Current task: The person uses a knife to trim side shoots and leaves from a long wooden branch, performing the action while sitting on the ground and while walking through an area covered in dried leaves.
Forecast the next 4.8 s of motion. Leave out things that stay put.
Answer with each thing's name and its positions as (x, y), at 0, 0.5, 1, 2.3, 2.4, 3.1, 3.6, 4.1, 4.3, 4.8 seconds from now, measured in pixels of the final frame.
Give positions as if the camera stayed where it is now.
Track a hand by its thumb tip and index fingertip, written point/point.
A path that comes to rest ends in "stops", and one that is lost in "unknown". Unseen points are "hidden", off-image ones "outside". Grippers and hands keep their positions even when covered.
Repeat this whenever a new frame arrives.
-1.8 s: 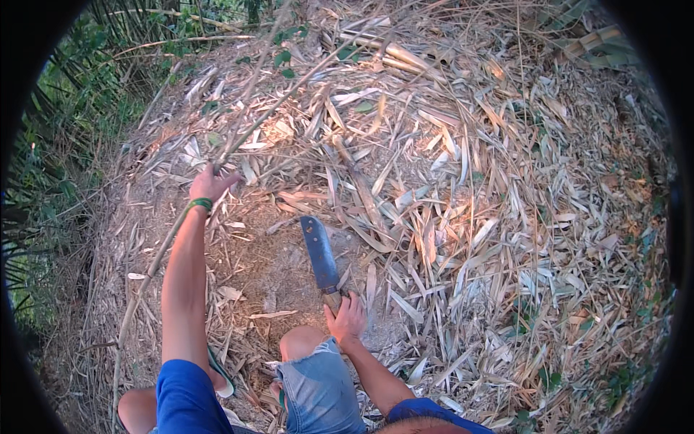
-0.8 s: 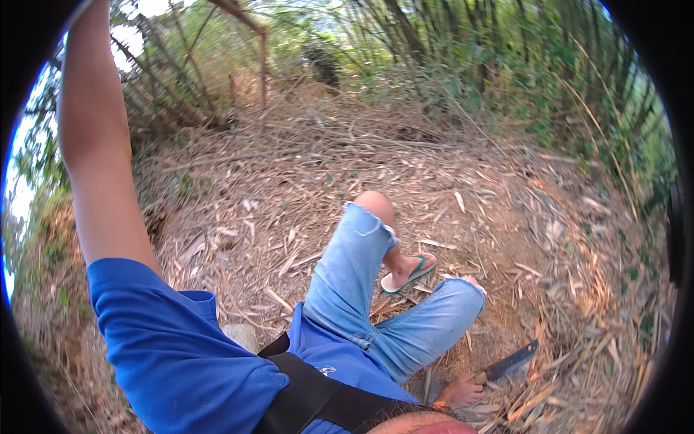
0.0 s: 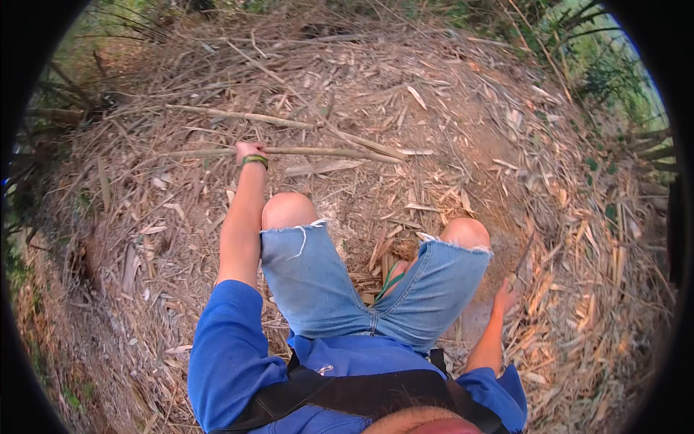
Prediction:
machete knife with wooden handle: (520, 260) (493, 198) (400, 133) (356, 95) (437, 168) (472, 199) (454, 124) hidden hidden hidden
long bamboo branch with side shoots: (287, 151) (292, 155) (292, 155) (292, 155) (292, 155) (271, 127) (69, 217) hidden hidden hidden
left hand: (229, 145)/(241, 146) (227, 183)/(215, 188) (209, 209)/(207, 217) (248, 217)/(244, 226) (247, 214)/(243, 222) (190, 206)/(187, 218) (27, 229)/(41, 242) unknown
right hand: (502, 275)/(510, 284) (490, 241)/(490, 244) (432, 184)/(437, 173) (372, 151)/(377, 143) (450, 188)/(457, 184) (468, 237)/(471, 238) (447, 179)/(452, 177) unknown

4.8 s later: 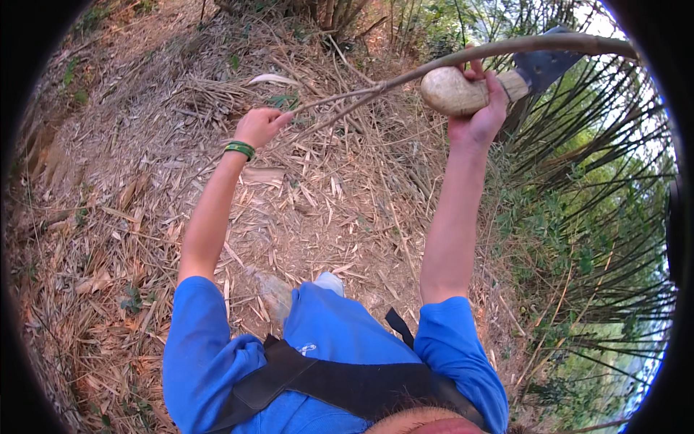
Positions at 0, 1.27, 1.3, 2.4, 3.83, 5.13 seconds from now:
machete knife with wooden handle: (520, 80) (509, 120) (499, 120) (530, 81) (434, 140) (416, 202)
long bamboo branch with side shoots: (390, 85) (377, 77) (373, 74) (416, 15) (418, 55) (441, 67)
left hand: (291, 115)/(279, 121) (282, 43)/(303, 40) (273, 36)/(296, 33) outside outside outside
right hand: (493, 75)/(485, 69) (518, 135)/(504, 123) (507, 134)/(495, 125) (493, 103)/(506, 114) (419, 162)/(420, 168) (389, 218)/(390, 220)

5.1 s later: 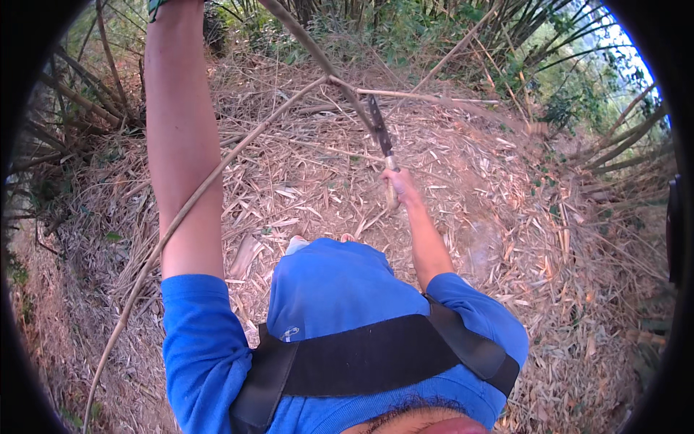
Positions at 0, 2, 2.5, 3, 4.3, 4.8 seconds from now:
machete knife with wooden handle: (384, 143) (389, 102) (424, 164) (416, 90) (513, 74) (450, 14)
long bamboo branch with side shoots: (298, 33) (286, 38) hidden hidden (460, 104) (421, 47)
right hand: (383, 176)/(386, 176) (381, 131)/(382, 134) (416, 169)/(418, 170) (397, 129)/(400, 130) (476, 97)/(489, 92) (429, 68)/(444, 49)

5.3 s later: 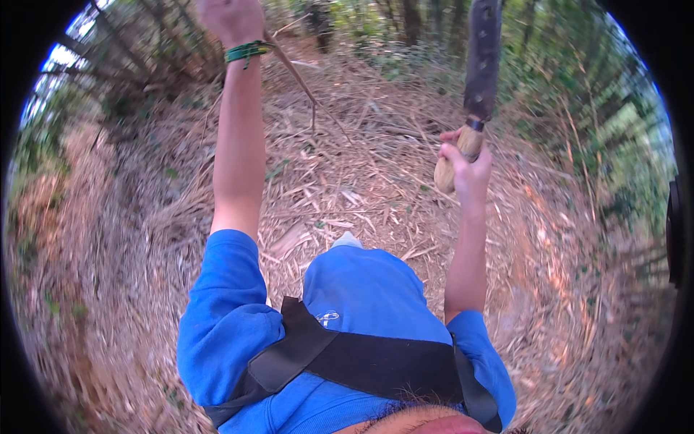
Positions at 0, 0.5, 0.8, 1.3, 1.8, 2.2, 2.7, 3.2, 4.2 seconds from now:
machete knife with wooden handle: (477, 98) (249, 186) (212, 186) (192, 84) (384, 109) (397, 248) (424, 227) (389, 213) (361, 134)
long bamboo branch with side shoots: (273, 46) (131, 290) (150, 306) (142, 158) (206, 98) (269, 71) (360, 101) (301, 70) (260, 80)
left hand: outside (65, 343)/(87, 336) outside/(125, 423) (82, 316)/(94, 310) (135, 103)/(149, 109) (271, 26)/(269, 38) (413, 17)/(370, 23) (316, 4)/(304, 23) (251, 42)/(266, 48)
right hand: (445, 147)/(453, 136) (262, 224)/(260, 215) (206, 224)/(206, 214) (177, 100)/(183, 88) (352, 128)/(362, 127) (369, 254)/(371, 256) (382, 253)/(386, 256) (364, 219)/(363, 222) (332, 179)/(337, 181)

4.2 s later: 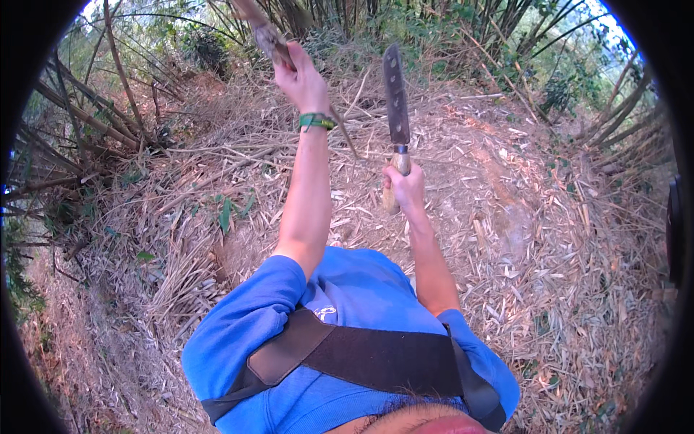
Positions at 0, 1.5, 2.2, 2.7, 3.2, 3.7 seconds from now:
machete knife with wooden handle: (398, 122) (371, 147) (373, 168) (410, 168) (422, 141) (467, 122)
long bamboo branch with side shoots: (309, 87) (250, 61) (259, 69) (299, 58) (333, 49) (326, 49)
left hand: (292, 45)/(305, 52) (224, 16)/(234, 41) (220, 6)/(227, 28) outside/(206, 21) outside/(245, 6) outside/(239, 16)
right hand: (386, 170)/(390, 171) (363, 180)/(364, 182) (364, 199)/(364, 202) (391, 201)/(391, 204) (422, 184)/(429, 183) (438, 162)/(443, 164)

